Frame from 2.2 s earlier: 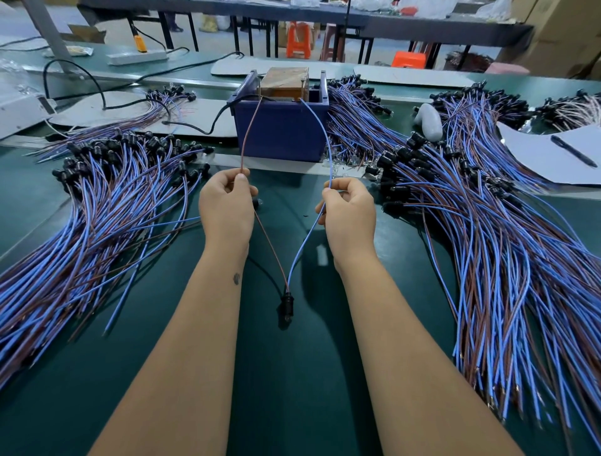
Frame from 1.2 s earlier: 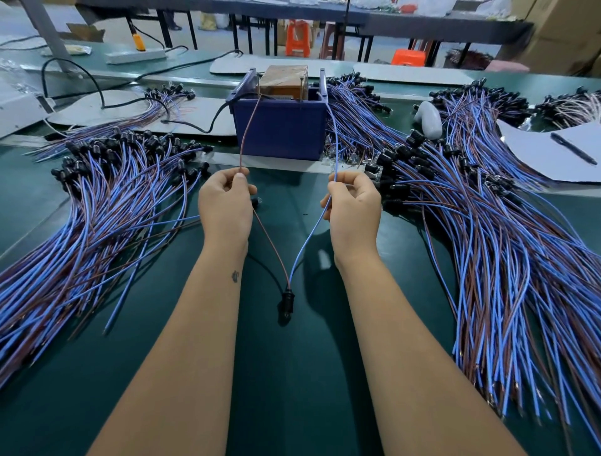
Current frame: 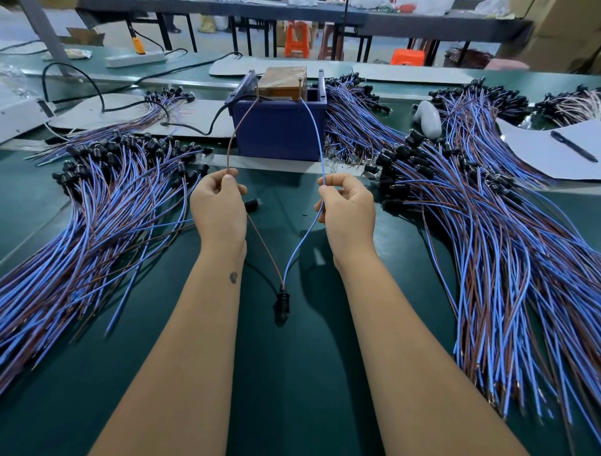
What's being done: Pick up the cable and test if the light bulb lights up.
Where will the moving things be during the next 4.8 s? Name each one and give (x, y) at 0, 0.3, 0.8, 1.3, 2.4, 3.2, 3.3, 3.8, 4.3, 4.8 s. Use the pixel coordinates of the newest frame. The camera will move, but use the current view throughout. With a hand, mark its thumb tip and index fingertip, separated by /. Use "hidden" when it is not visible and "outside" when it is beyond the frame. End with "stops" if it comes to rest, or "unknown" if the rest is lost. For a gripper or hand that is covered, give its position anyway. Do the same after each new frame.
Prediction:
blue and brown cable with bulb: (316, 218) (317, 217) (316, 218) (317, 218) (313, 224) (292, 227) (288, 219) (353, 221) (520, 225) hidden
blue and brown cable with bulb: (177, 223) (177, 223) (177, 223) (177, 223) (177, 223) (177, 223) (177, 223) (177, 223) (185, 224) (215, 181)
left hand: (224, 179)/(236, 172) (221, 180)/(233, 171) (220, 181)/(230, 172) (233, 177)/(247, 171) (241, 179)/(255, 174) (282, 180)/(293, 185) (270, 172)/(276, 175) (358, 239)/(362, 230) (249, 209)/(242, 188) (264, 177)/(274, 168)
right hand: (326, 192)/(317, 184) (325, 192)/(317, 184) (324, 192)/(317, 185) (324, 192)/(315, 185) (319, 196)/(308, 191) (293, 195)/(280, 193) (287, 204)/(278, 175) (368, 169)/(353, 182) (466, 168)/(486, 161) (289, 177)/(270, 192)

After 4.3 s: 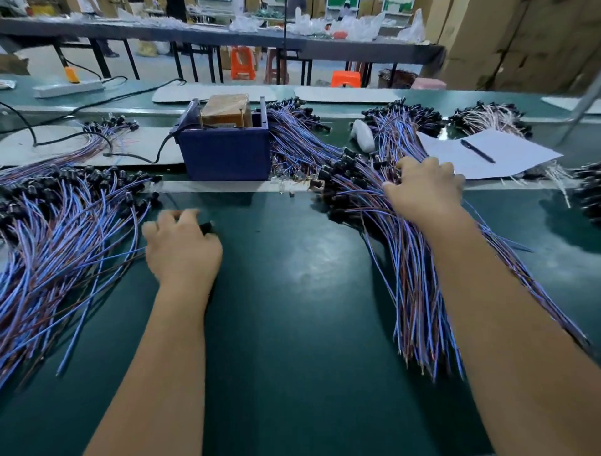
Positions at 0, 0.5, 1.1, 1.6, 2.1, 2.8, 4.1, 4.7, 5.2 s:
blue and brown cable with bulb: (136, 253) (162, 210) (276, 210) (234, 235) (232, 238) (221, 230) (214, 249) (209, 249) (223, 235)
left hand: (202, 232)/(194, 212) (212, 201)/(221, 191) (244, 208)/(242, 235) (225, 204)/(237, 203) (227, 208)/(239, 208) (220, 213)/(231, 200) (209, 209)/(219, 196) (203, 205)/(211, 190) (228, 204)/(238, 196)
right hand: (389, 178)/(405, 171) (238, 198)/(221, 214) (277, 187)/(259, 199) (228, 217)/(221, 229) (234, 216)/(225, 222) (231, 218)/(221, 208) (272, 209)/(264, 204) (272, 210)/(264, 207) (239, 220)/(227, 210)

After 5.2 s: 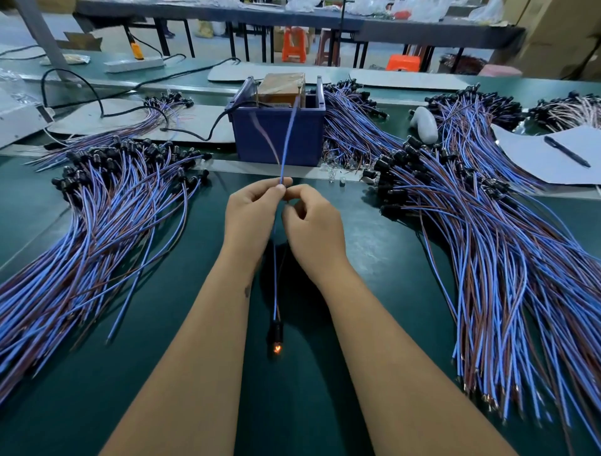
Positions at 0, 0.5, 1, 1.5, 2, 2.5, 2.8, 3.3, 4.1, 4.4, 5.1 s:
blue and brown cable with bulb: (277, 221) (284, 184) (396, 227) (503, 237) hidden hidden hidden hidden hidden hidden hidden
blue and brown cable with bulb: hidden hidden hidden hidden (158, 235) (169, 239) (199, 218) (286, 187) (289, 212) (271, 229) (298, 237)
blue and brown cable with bulb: hidden hidden hidden hidden hidden (159, 234) (169, 226) stops
left hand: (279, 188)/(290, 180) (269, 182)/(271, 179) (345, 238)/(356, 236) (317, 212)/(321, 213) (203, 213)/(190, 193) (197, 206)/(201, 205) (237, 176)/(247, 167) (308, 203)/(322, 237) (265, 173)/(272, 148) (281, 194)/(292, 184) (295, 194)/(303, 175)
right hand: (289, 206)/(277, 194) (297, 183)/(287, 180) (391, 183)/(379, 190) (452, 190)/(477, 176) (270, 218)/(276, 208) (281, 213)/(274, 216) (293, 200)/(279, 205) (311, 188)/(307, 188) (282, 211)/(275, 197) (275, 220)/(265, 220) (296, 196)/(295, 202)

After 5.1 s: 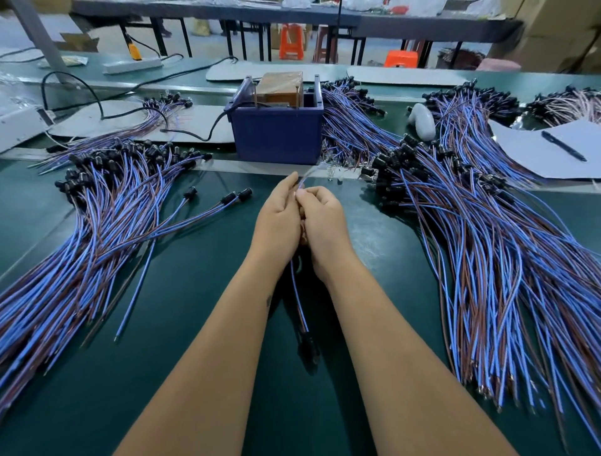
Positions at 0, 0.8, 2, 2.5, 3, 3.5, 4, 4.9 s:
blue and brown cable with bulb: (299, 235) (298, 228) (311, 221) (320, 239) (323, 232) (320, 233) (318, 234) (317, 239)
left hand: (295, 193)/(302, 174) (304, 207)/(306, 191) (272, 184)/(275, 184) (241, 184)/(258, 177) (240, 175)/(255, 164) (240, 175)/(254, 164) (237, 177)/(250, 166) (242, 180)/(257, 170)
right hand: (296, 194)/(295, 201) (295, 198)/(295, 201) (327, 187)/(324, 185) (324, 187)/(313, 181) (326, 183)/(318, 175) (327, 183)/(318, 176) stops

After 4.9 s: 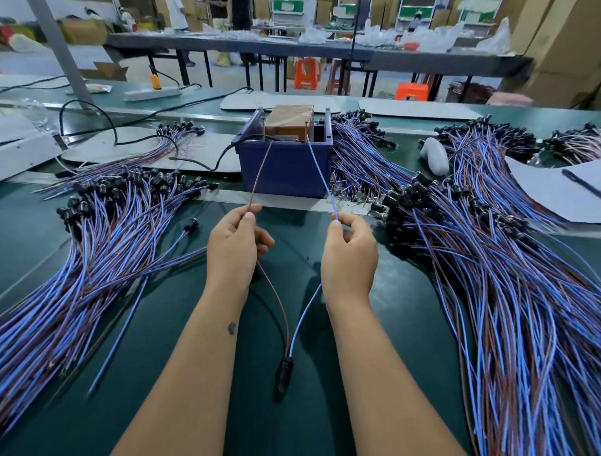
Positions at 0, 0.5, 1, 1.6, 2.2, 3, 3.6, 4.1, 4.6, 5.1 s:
blue and brown cable with bulb: (321, 282) (321, 284) (324, 280) (293, 273) (345, 229) hidden hidden hidden hidden hidden
blue and brown cable with bulb: (175, 260) (175, 260) (175, 260) (175, 260) (175, 260) (178, 262) (216, 242) (302, 217) (285, 258) (263, 276)
left hand: (244, 215)/(260, 205) (241, 212)/(256, 203) (242, 213)/(257, 203) (286, 219)/(294, 226) (334, 234)/(340, 230) (233, 250)/(231, 223) (278, 212)/(300, 208) (338, 272)/(323, 325) (281, 217)/(295, 218) (255, 219)/(269, 218)
right hand: (336, 222)/(328, 218) (332, 226)/(322, 226) (339, 225)/(330, 218) (288, 237)/(277, 225) (397, 186)/(375, 189) (309, 223)/(311, 210) (303, 214)/(276, 229) (321, 224)/(315, 217) (283, 244)/(281, 242) (308, 231)/(296, 226)

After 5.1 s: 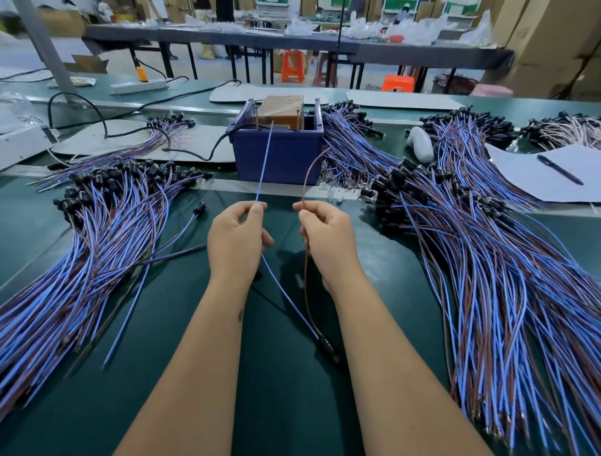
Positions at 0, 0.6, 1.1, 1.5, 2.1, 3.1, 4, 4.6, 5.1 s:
blue and brown cable with bulb: (262, 256) (258, 251) (255, 252) (258, 252) (259, 248) (258, 249) (278, 202) (478, 238) hidden
left hand: (253, 203)/(265, 202) (244, 204)/(259, 194) (243, 203)/(254, 191) (244, 201)/(255, 190) (244, 201)/(256, 190) (244, 202)/(255, 192) (256, 196)/(255, 198) (334, 255)/(341, 249) (329, 253)/(339, 247)
right hand: (303, 213)/(292, 208) (310, 211)/(302, 196) (304, 216)/(292, 203) (304, 217)/(290, 204) (314, 214)/(304, 205) (311, 216)/(298, 209) (286, 202)/(279, 190) (441, 177)/(439, 200) (372, 191)/(374, 184)

